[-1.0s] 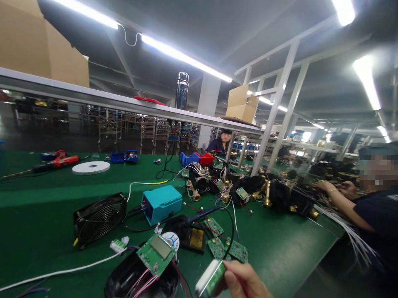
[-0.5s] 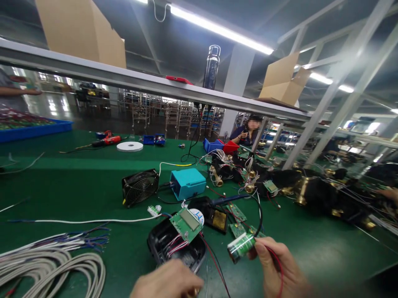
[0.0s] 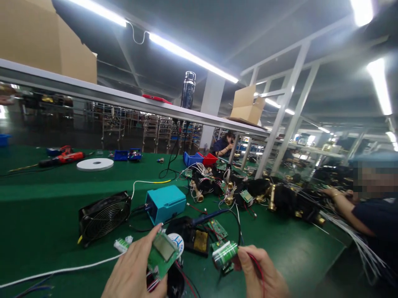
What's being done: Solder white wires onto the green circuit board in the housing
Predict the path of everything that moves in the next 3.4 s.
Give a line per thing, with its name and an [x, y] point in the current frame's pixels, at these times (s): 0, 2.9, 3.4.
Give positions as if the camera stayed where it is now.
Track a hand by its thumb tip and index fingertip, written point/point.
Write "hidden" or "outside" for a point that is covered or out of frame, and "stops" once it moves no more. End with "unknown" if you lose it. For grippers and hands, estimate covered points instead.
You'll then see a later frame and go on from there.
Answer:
green circuit board with LCD: [162, 253] [144, 246] [157, 263]
black meter housing with brass pipe: [171, 283] [154, 287] outside
left hand: [158, 262]/[159, 225] [121, 249]/[125, 233] [137, 253]/[131, 239]

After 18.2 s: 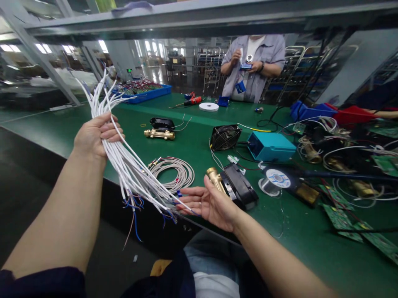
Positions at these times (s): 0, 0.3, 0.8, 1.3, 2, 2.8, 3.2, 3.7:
bundle of white wires: [117, 153] [117, 149] [124, 161] [154, 164] [169, 164] [138, 141] [127, 149] [128, 150]
left hand: [109, 116]/[110, 117] [111, 117]/[112, 118] [126, 141]/[127, 154] [157, 165]/[159, 176] [175, 176]/[175, 184] [119, 134]/[120, 135] [138, 138]/[138, 140] [146, 146]/[142, 140]
right hand: [202, 174]/[181, 193] [190, 185]/[182, 196] [182, 170]/[177, 172] [157, 153]/[158, 146] [165, 152]/[160, 151] [162, 134]/[168, 137] [183, 139]/[184, 136] [252, 159]/[249, 159]

